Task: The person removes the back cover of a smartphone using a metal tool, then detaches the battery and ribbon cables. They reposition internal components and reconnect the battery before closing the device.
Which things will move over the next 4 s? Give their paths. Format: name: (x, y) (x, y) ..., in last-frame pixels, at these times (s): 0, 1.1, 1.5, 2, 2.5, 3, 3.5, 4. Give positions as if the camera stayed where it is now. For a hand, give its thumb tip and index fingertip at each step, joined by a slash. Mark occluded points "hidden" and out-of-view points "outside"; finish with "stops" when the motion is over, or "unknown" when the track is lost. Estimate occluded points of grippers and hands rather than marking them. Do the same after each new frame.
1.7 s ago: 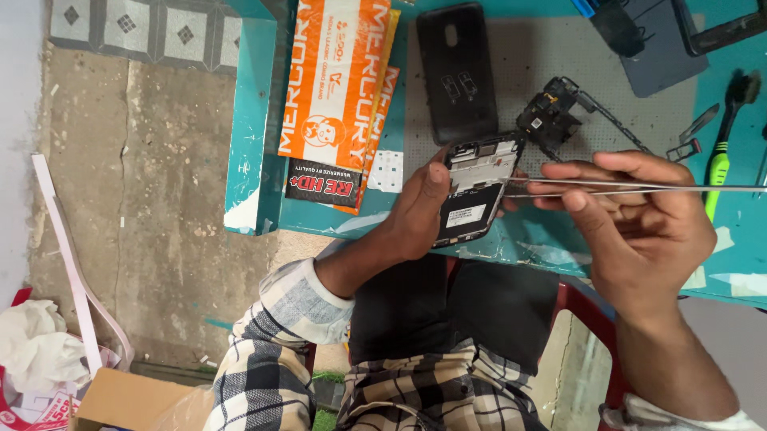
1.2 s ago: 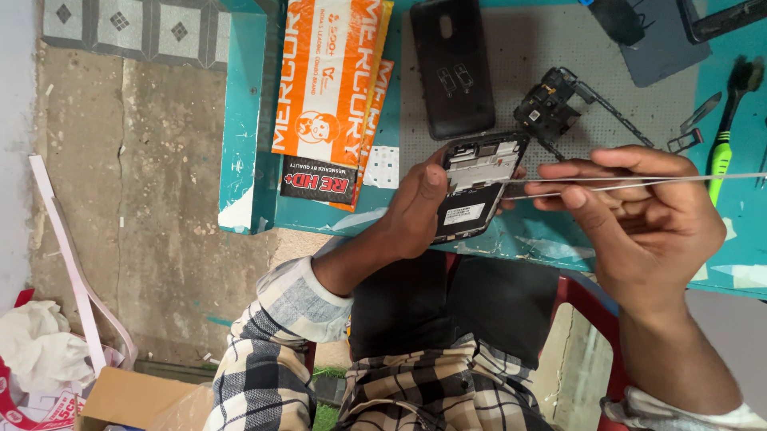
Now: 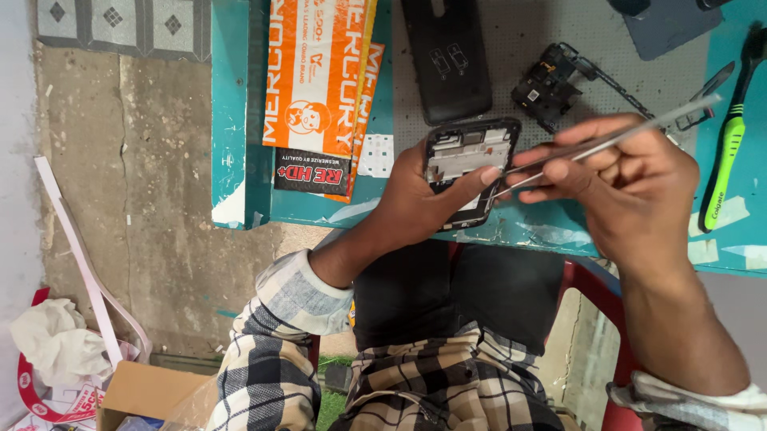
opened smartphone chassis: (470, 168) (460, 169) (457, 166) (463, 166) (464, 170) (456, 160) (449, 150) (445, 147)
metal tweezers: (609, 141) (688, 89) (613, 99) stops
thin black sheet with white label: (465, 204) (459, 204) (457, 203) (455, 203) (452, 205) (449, 215) (457, 231) (469, 248)
left hand: (490, 178)/(492, 147) (477, 181)/(494, 144) (474, 177)/(495, 144) (476, 181)/(489, 144) (434, 155)/(491, 155) (407, 132)/(489, 122) (390, 111)/(487, 107) (383, 104)/(483, 99)
right hand: (556, 158)/(560, 135) (650, 116)/(674, 103) (633, 116)/(641, 86) (479, 208)/(491, 190) (475, 215)/(479, 205) (466, 235)/(467, 230) (493, 240)/(491, 236) (528, 268)/(513, 250)

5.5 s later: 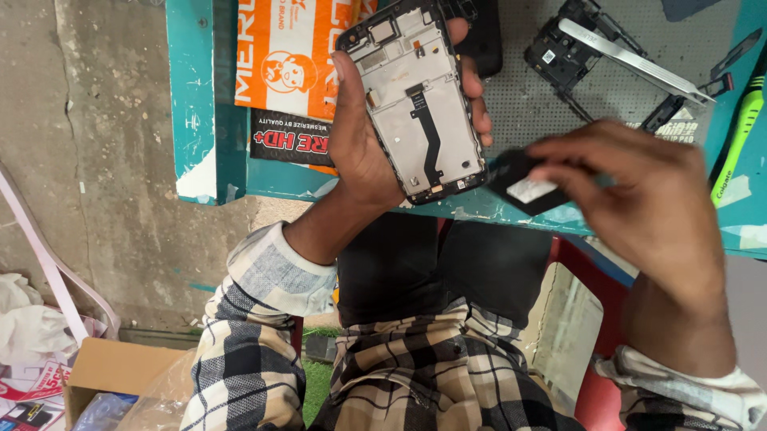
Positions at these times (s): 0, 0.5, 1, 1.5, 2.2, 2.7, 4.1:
opened smartphone chassis: (413, 99) (412, 98) (416, 100) (417, 103) (480, 143) (479, 141) (483, 153)
thin black sheet with white label: (527, 182) (522, 137) (515, 133) (511, 130) (531, 126) stops
black ribbon cable: (430, 136) (429, 135) (432, 136) (434, 139) (473, 178) (470, 173) (470, 192)
left hand: (327, 61)/(454, 38) (327, 62)/(452, 35) (332, 63)/(455, 37) (337, 64)/(461, 43) (439, 118)/(489, 124) (431, 113)/(479, 126) (440, 127)/(471, 133)
right hand: (538, 166)/(541, 143) (538, 127)/(550, 112) (529, 157)/(515, 132) (513, 173)/(505, 134) (490, 159)/(498, 143) (493, 155)/(510, 154) (490, 161)/(498, 160)

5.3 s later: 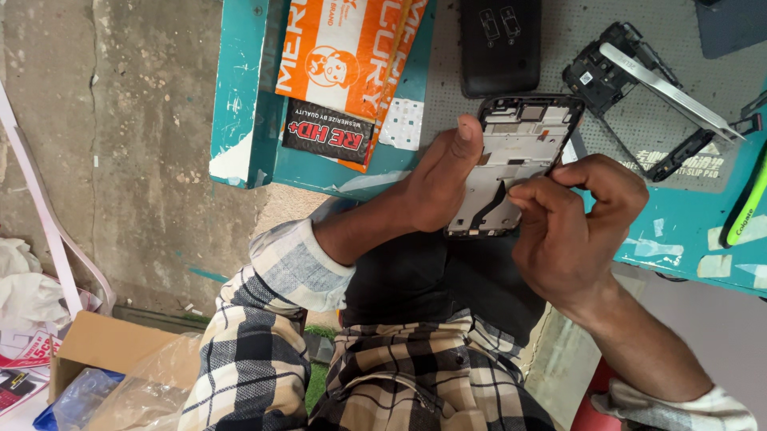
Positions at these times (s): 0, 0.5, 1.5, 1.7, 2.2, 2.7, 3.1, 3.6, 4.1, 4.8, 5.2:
opened smartphone chassis: (513, 163) (511, 163) (503, 151) (499, 148) (488, 138) (476, 130) (467, 123) (455, 115) (444, 110) (439, 104) (475, 118)
black ribbon cable: (491, 205) (489, 206) (488, 196) (488, 194) (488, 187) (484, 183) (481, 183) (477, 183) (474, 183) (477, 182) (478, 187)
left hand: (472, 157)/(497, 115) (467, 160)/(474, 121) (442, 109)/(481, 148) (439, 104)/(483, 132) (419, 100)/(513, 117) (399, 91)/(505, 77) (382, 89)/(492, 66) (379, 85)/(464, 68) (350, 95)/(458, 47) (343, 70)/(456, 51) (402, 66)/(511, 68)
right hand: (519, 184)/(525, 186) (522, 181)/(525, 189) (516, 178)/(523, 191) (516, 181)/(519, 196) (502, 186)/(512, 197) (502, 186)/(509, 200) (497, 197)/(506, 209) (485, 203)/(499, 216) (485, 211)/(500, 222) (514, 201)/(514, 220) (557, 186)/(557, 194)

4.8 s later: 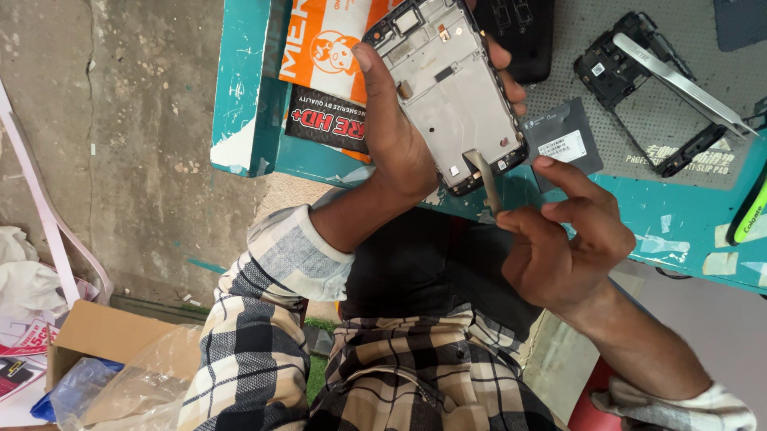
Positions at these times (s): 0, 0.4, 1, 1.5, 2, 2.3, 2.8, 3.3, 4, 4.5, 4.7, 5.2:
opened smartphone chassis: (449, 92) (487, 108) (482, 104) (481, 104) (492, 107) (500, 114) (503, 121) (507, 124) (510, 137) (515, 140) (518, 142) (522, 143)
black ribbon cable: (485, 175) (488, 180) (489, 171) (494, 168) (486, 175) (487, 176) (492, 178) (496, 179) (577, 165) (558, 147) (560, 153) (554, 164)
left hand: (351, 55)/(469, 37) (412, 51)/(525, 56) (409, 45)/(519, 43) (408, 43)/(516, 44) (427, 53)/(524, 74) (445, 58)/(531, 79) (456, 58)/(538, 98) (467, 63)/(541, 112) (479, 62)/(546, 120) (540, 135)/(554, 126) (537, 157)/(555, 141) (545, 154)/(553, 153)
right hand: (522, 195)/(522, 214) (568, 180)/(568, 188) (480, 217)/(502, 200) (501, 200)/(510, 182) (480, 204)/(488, 191) (483, 191)/(496, 188) (488, 185)/(506, 187) (491, 182)/(515, 185) (582, 164)/(593, 167) (585, 154)/(587, 150) (587, 154)/(584, 146) (569, 166)/(572, 164)

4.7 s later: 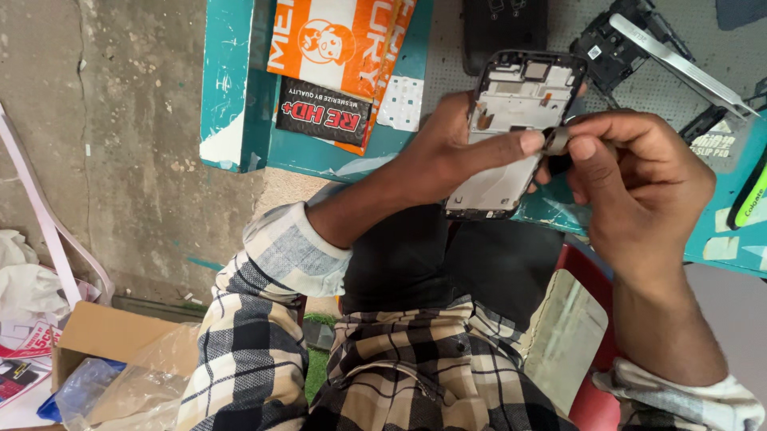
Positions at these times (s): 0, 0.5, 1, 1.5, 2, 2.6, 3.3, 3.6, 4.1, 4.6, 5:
opened smartphone chassis: (513, 129) (517, 131) (520, 142) (518, 136) (523, 144) (519, 137) (506, 120) (503, 116) (503, 119) (505, 114) (511, 115)
black ribbon cable: (556, 140) (549, 151) (549, 162) (523, 168) (547, 166) (537, 178) (515, 147) (514, 142) (515, 137) (513, 138) (503, 145)
left hand: (533, 144)/(551, 128) (540, 141)/(548, 140) (536, 163)/(554, 143) (539, 130)/(541, 145) (535, 177)/(546, 148) (537, 147)/(543, 134) (521, 106)/(547, 97) (519, 107)/(542, 92) (508, 88)/(536, 86) (523, 85)/(549, 72) (532, 107)/(553, 92)
right hand: (583, 140)/(580, 132) (565, 153)/(569, 151) (578, 157)/(576, 154) (543, 169)/(550, 167) (574, 159)/(573, 159) (555, 182)/(573, 183) (526, 163)/(537, 180) (524, 160)/(542, 179) (521, 162)/(536, 178) (514, 176)/(530, 178) (491, 187)/(503, 188)

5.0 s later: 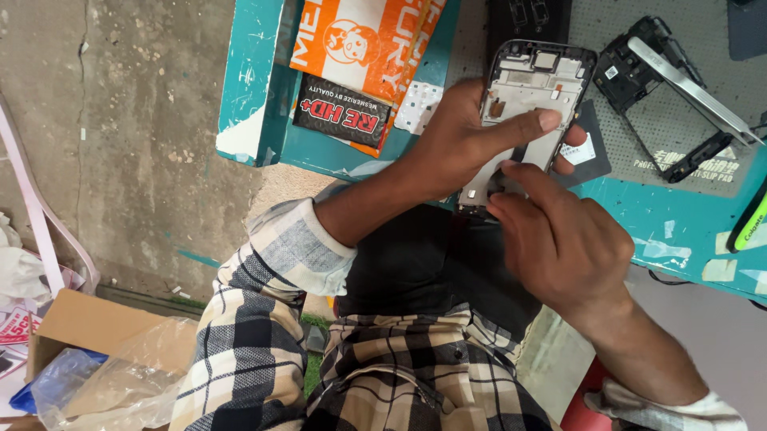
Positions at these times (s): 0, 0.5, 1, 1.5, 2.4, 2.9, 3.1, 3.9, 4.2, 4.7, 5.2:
opened smartphone chassis: (525, 129) (528, 130) (529, 131) (526, 125) (521, 113) (517, 110) (518, 111) (521, 117) (522, 117) (519, 113) (522, 110)
black ribbon cable: (515, 158) (515, 165) (503, 173) (503, 169) (508, 158) (507, 155) (507, 155) (509, 161) (509, 162) (513, 161) (504, 160)
left hand: (548, 123)/(567, 111) (550, 133)/(571, 110) (552, 140)/(565, 119) (548, 131)/(561, 115) (545, 109)/(562, 91) (544, 105)/(559, 90) (543, 108)/(558, 90) (546, 111)/(560, 97) (546, 111)/(557, 100) (541, 107)/(556, 92) (546, 105)/(560, 85)
right hand: (501, 198)/(513, 200) (498, 206)/(515, 208) (493, 201)/(511, 211) (496, 209)/(512, 207) (508, 201)/(497, 192) (486, 221)/(503, 196) (494, 203)/(503, 195) (513, 195)/(509, 198) (511, 192)/(517, 197) (518, 197)/(524, 206) (491, 198)/(493, 198)

